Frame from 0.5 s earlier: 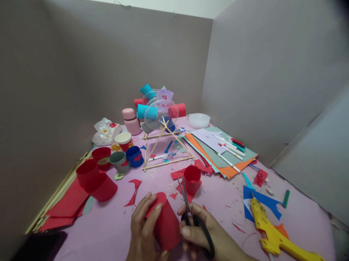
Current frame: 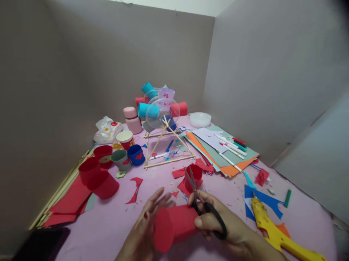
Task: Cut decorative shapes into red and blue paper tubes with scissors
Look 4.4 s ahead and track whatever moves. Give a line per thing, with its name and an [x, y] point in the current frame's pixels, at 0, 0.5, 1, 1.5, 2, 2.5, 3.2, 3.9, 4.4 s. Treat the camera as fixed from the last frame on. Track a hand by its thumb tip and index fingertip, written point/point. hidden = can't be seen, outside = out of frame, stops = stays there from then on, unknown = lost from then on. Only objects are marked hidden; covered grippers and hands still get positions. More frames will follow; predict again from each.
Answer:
black-handled scissors: [201, 204] [203, 208] [188, 233] [189, 236] stops
red paper tube with round base: [174, 225] [167, 221] [160, 214] [164, 217] stops
left hand: [148, 207]/[162, 192] [160, 215]/[166, 199] [160, 216]/[156, 192] [162, 223]/[160, 194] [161, 225]/[161, 196] [162, 224]/[162, 196] [162, 223]/[162, 195] [161, 218]/[162, 196] [162, 217]/[164, 195]
right hand: [194, 228]/[189, 206] [189, 219]/[186, 197] outside/[180, 233] outside/[179, 241] outside/[182, 252] outside/[190, 257] outside/[181, 253] outside outside

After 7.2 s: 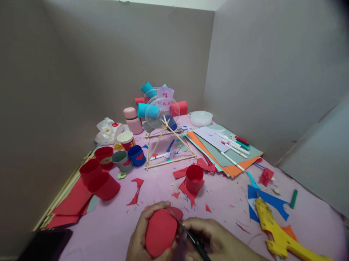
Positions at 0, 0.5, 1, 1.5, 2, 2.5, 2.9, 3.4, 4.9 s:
black-handled scissors: [191, 236] [189, 227] [201, 217] [194, 223] [197, 213] [193, 216] [191, 210] [183, 229] [194, 216]
red paper tube with round base: hidden hidden [162, 224] [164, 227] [177, 223] [176, 226] [176, 227] [171, 226] [162, 220]
right hand: outside/[171, 251] [187, 246]/[180, 238] [190, 229]/[184, 209] [181, 244]/[177, 208] [187, 228]/[182, 209] [192, 221]/[183, 199] [204, 217]/[186, 195] [196, 224]/[177, 218] [179, 234]/[182, 202]

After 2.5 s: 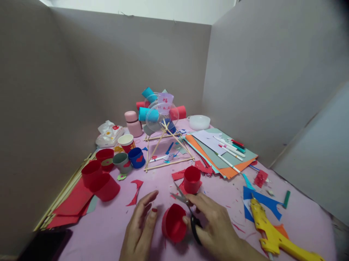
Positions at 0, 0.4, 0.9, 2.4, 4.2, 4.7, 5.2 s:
black-handled scissors: [191, 215] [188, 209] [181, 226] [192, 214] [191, 223] [187, 235] [196, 218]
red paper tube with round base: [174, 223] [174, 224] [170, 223] [161, 218] [169, 209] [161, 226] [154, 213]
left hand: [154, 206]/[156, 194] [156, 224]/[157, 204] [158, 226]/[162, 220] [157, 216]/[145, 187] [167, 218]/[172, 207] unknown
right hand: [190, 220]/[182, 199] [201, 216]/[185, 194] [193, 222]/[175, 216] [178, 230]/[180, 202] [193, 223]/[186, 204] [187, 239]/[175, 227] [186, 231]/[187, 197]

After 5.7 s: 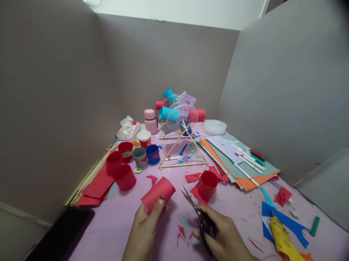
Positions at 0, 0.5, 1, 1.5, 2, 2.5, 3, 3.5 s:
black-handled scissors: [200, 216] [191, 214] [176, 201] [190, 220] [191, 220] [217, 206] [245, 183] [229, 189]
red paper tube with round base: [158, 194] [125, 178] [128, 182] [153, 173] [155, 169] [151, 168] [147, 167] [147, 167]
red paper tube with jagged base: [207, 186] [207, 186] [207, 186] [207, 186] [207, 186] [207, 186] [197, 170] [199, 193]
left hand: [165, 194]/[167, 190] [132, 181]/[130, 179] [130, 179]/[131, 178] [156, 170]/[155, 163] [158, 166]/[157, 156] [173, 168]/[173, 154] [194, 182]/[196, 180] [191, 210]/[199, 205]
right hand: [195, 232]/[192, 212] [182, 218]/[179, 214] [173, 192]/[169, 199] [187, 215]/[181, 217] [191, 217]/[182, 217] [215, 205]/[204, 194] [234, 181]/[237, 176] [218, 188]/[221, 180]

